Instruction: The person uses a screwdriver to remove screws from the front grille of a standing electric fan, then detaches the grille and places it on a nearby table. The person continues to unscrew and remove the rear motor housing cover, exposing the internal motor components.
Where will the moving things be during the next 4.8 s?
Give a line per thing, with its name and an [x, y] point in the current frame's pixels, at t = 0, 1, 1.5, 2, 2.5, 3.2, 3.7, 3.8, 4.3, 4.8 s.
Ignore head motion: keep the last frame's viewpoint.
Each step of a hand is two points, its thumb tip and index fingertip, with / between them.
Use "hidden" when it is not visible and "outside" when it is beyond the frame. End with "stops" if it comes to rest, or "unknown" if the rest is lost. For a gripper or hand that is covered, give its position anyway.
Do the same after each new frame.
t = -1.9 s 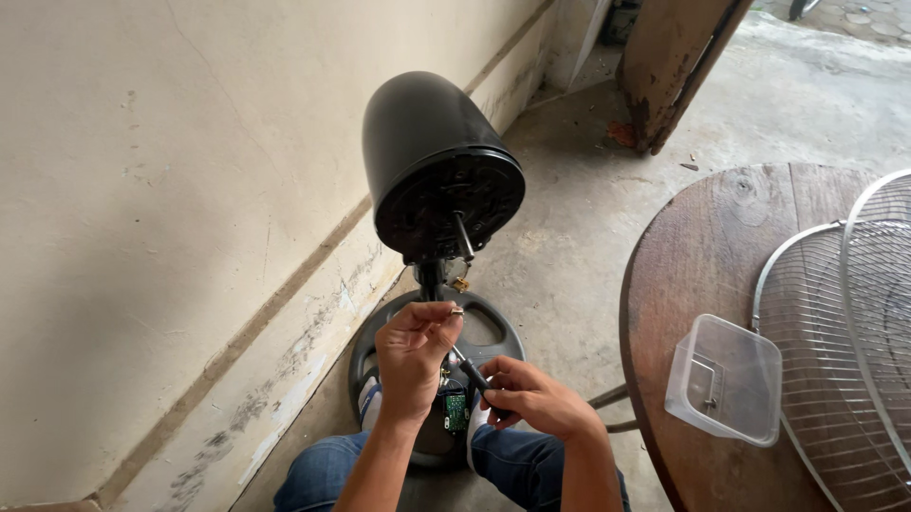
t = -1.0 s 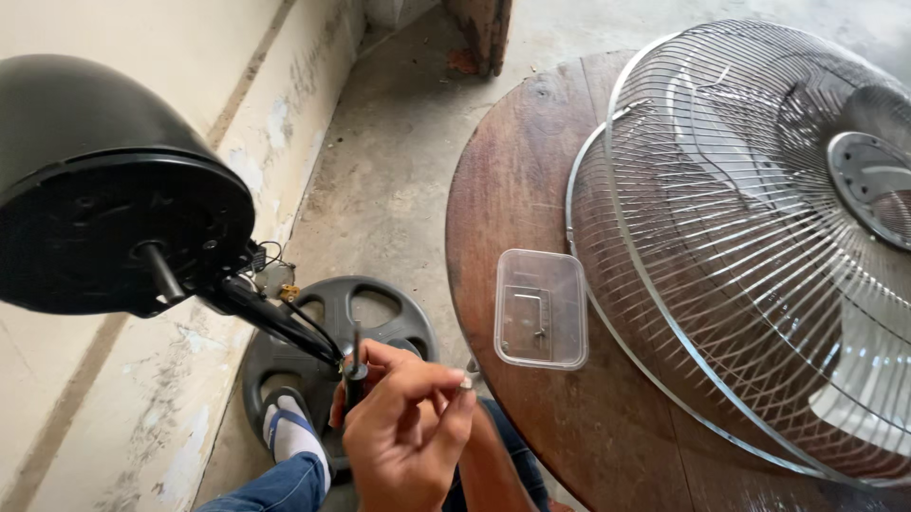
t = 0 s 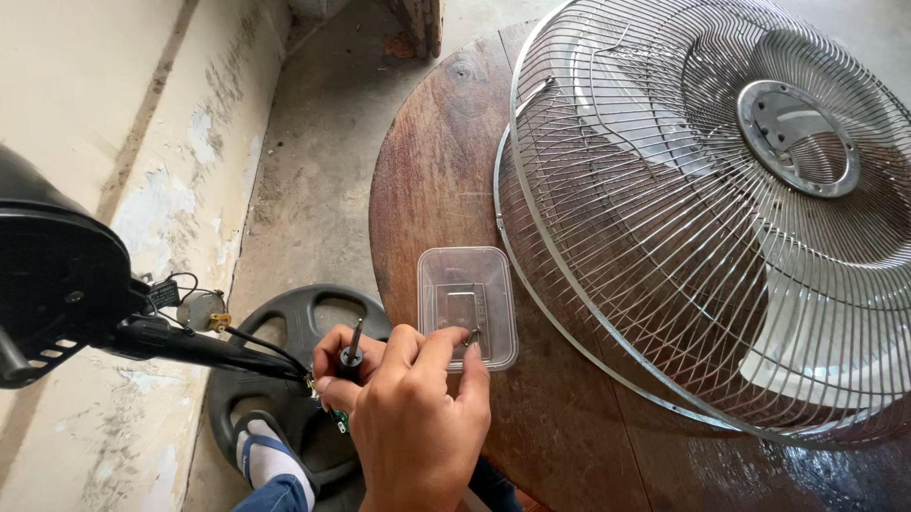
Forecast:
black-handled screwdriver: [352, 354] [338, 357] [279, 383] [211, 409] [183, 410] [186, 403] [176, 401] [175, 400] [179, 402] [169, 410]
left hand: [474, 354]/[461, 335] [231, 400]/[260, 400] [174, 409]/[161, 434] [166, 388]/[184, 365] [148, 370]/[142, 336] [124, 353]/[135, 326] [127, 359]/[134, 327] [127, 359]/[133, 327] [119, 359]/[129, 331] [94, 336]/[133, 330]
right hand: [322, 379]/[333, 364] [313, 386]/[315, 377] [259, 413]/[260, 403] [201, 427]/[208, 428] [167, 429]/[173, 437] [166, 412]/[172, 412] [159, 412]/[165, 413] [155, 411]/[163, 408] [189, 384]/[158, 397] [177, 388]/[146, 419]

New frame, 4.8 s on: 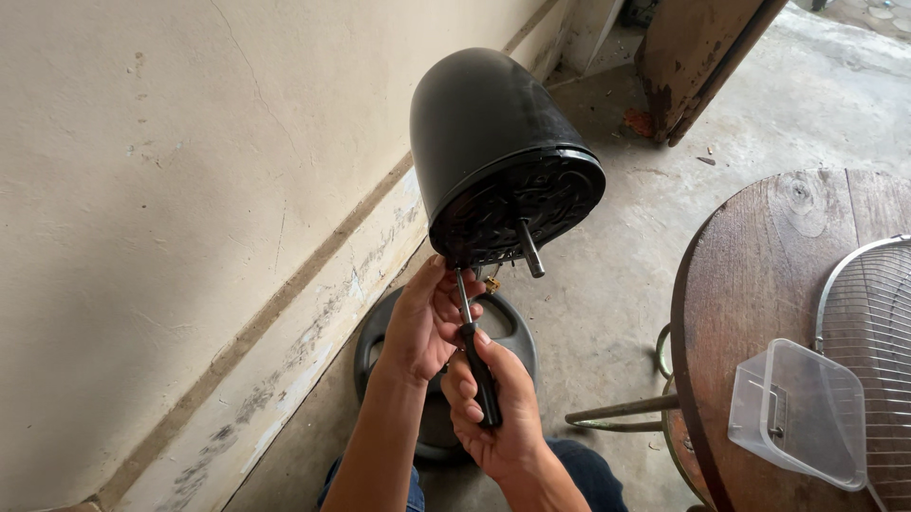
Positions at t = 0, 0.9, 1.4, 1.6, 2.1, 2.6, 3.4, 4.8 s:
left hand: [435, 260]/[456, 268] [434, 261]/[448, 267] [433, 261]/[447, 267] [434, 262]/[450, 266] [444, 279]/[459, 294] [447, 282]/[462, 291] [439, 263]/[463, 259] [437, 265]/[458, 265]
right hand: [488, 335]/[453, 345] [500, 328]/[469, 349] [497, 330]/[467, 347] [496, 336]/[466, 348] [492, 336]/[469, 350] [511, 373]/[465, 372] [494, 372]/[459, 373] [496, 391]/[449, 379]

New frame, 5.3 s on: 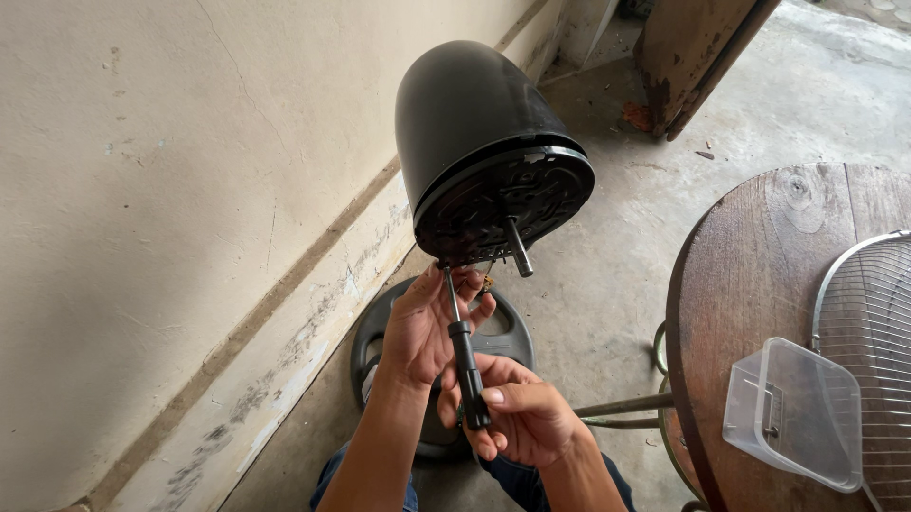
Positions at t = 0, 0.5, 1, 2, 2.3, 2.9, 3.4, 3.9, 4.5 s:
right hand: [491, 390]/[453, 379] [496, 392]/[453, 380] [494, 392]/[457, 395] [486, 389]/[442, 378] [477, 404]/[432, 376] [487, 404]/[439, 375] [490, 407]/[438, 374] [496, 402]/[447, 382] [497, 398]/[453, 386]

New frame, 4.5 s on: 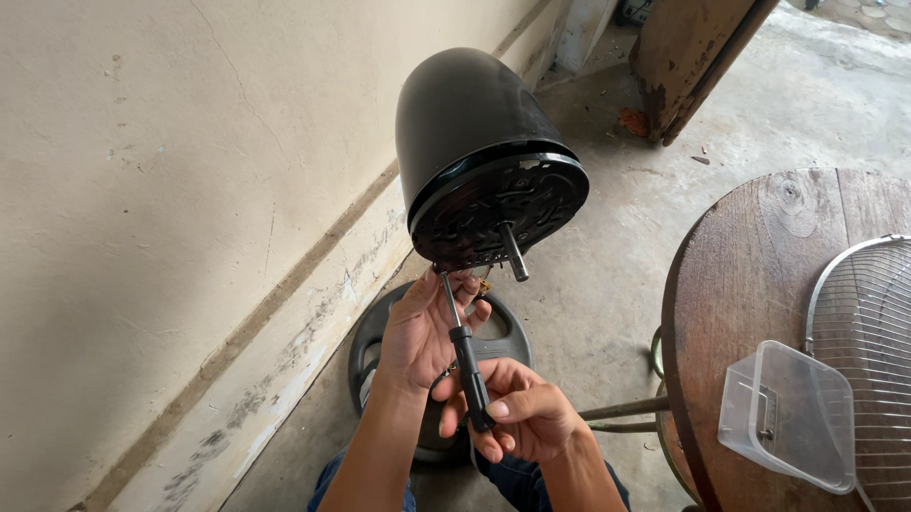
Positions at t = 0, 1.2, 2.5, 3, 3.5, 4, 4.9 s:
black-handled screwdriver: [464, 353] [459, 353] [456, 351] [462, 349] [462, 347] [463, 328] [458, 333]
right hand: [495, 400]/[451, 389] [483, 402]/[449, 385] [480, 394]/[451, 389] [483, 380]/[453, 380] [468, 359]/[455, 377] [465, 330]/[464, 345] [453, 328]/[461, 334]

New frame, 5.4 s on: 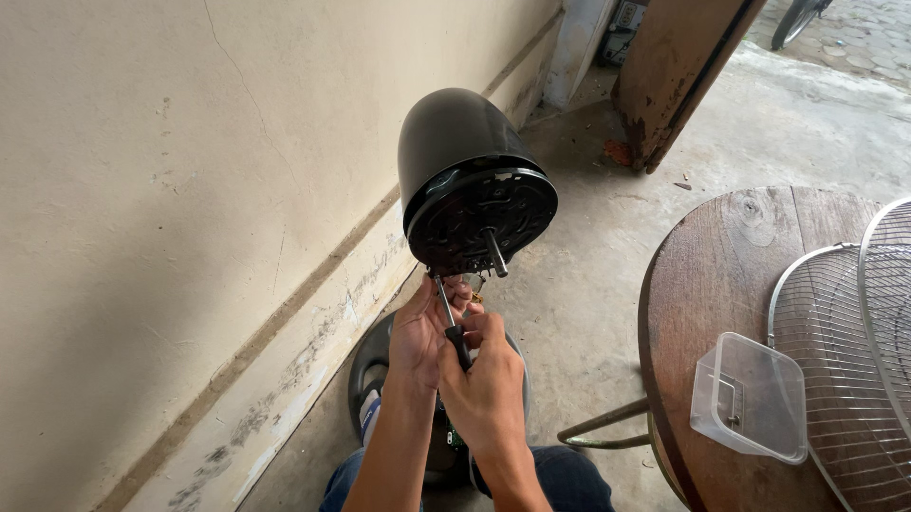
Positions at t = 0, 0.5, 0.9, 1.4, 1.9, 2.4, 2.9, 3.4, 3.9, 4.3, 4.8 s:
black-handled screwdriver: [455, 337] [460, 334] [465, 326] [512, 332] [509, 320] [515, 313] [540, 298] [541, 291] [537, 290] [541, 283] [549, 286]
left hand: [423, 274]/[443, 273] [421, 273]/[441, 272] [408, 254]/[435, 265] [407, 260]/[415, 242] [451, 270]/[436, 257] [458, 280]/[450, 267] [456, 280]/[453, 263] [465, 277]/[469, 272] [463, 283]/[467, 274] [463, 279]/[469, 271] [464, 274]/[471, 266]
right hand: [450, 341]/[468, 326] [453, 337]/[462, 328] [459, 332]/[469, 325] [508, 339]/[505, 335] [507, 325]/[504, 321] [513, 318]/[510, 314] [538, 304]/[529, 301] [539, 290]/[540, 285] [534, 292]/[538, 283] [539, 284]/[545, 275] [552, 287]/[553, 277]

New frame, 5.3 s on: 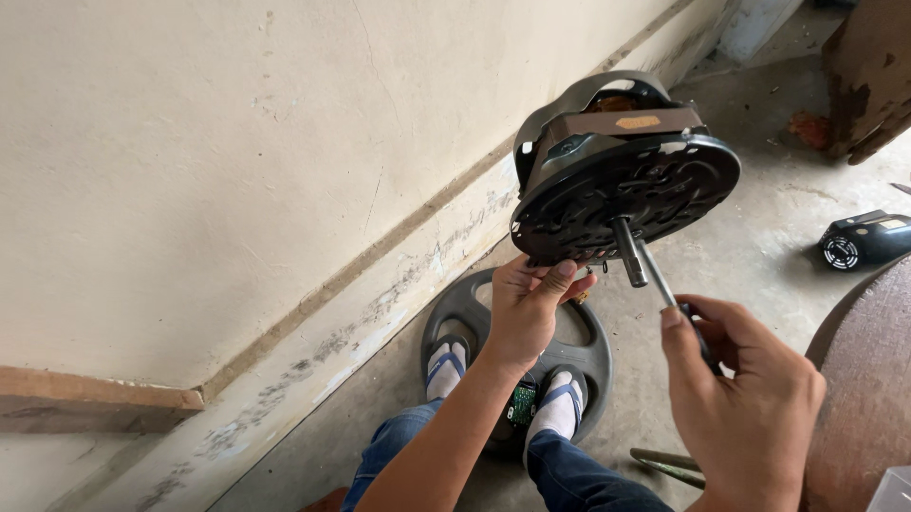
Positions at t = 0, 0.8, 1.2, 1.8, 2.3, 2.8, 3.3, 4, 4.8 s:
left hand: [570, 267]/[580, 259] [570, 266]/[581, 258] [574, 265]/[585, 258] [582, 258]/[593, 247] [585, 262]/[595, 256] [588, 258]/[599, 253] [585, 261]/[596, 257] [581, 264]/[590, 257] [571, 267]/[579, 265]
right hand: [684, 316]/[690, 301] [680, 313]/[684, 298] [679, 314]/[684, 305] [688, 299]/[700, 302] [706, 300]/[698, 301] [695, 297]/[696, 300] [708, 305]/[670, 311] [679, 312]/[687, 303] [668, 337]/[682, 333]

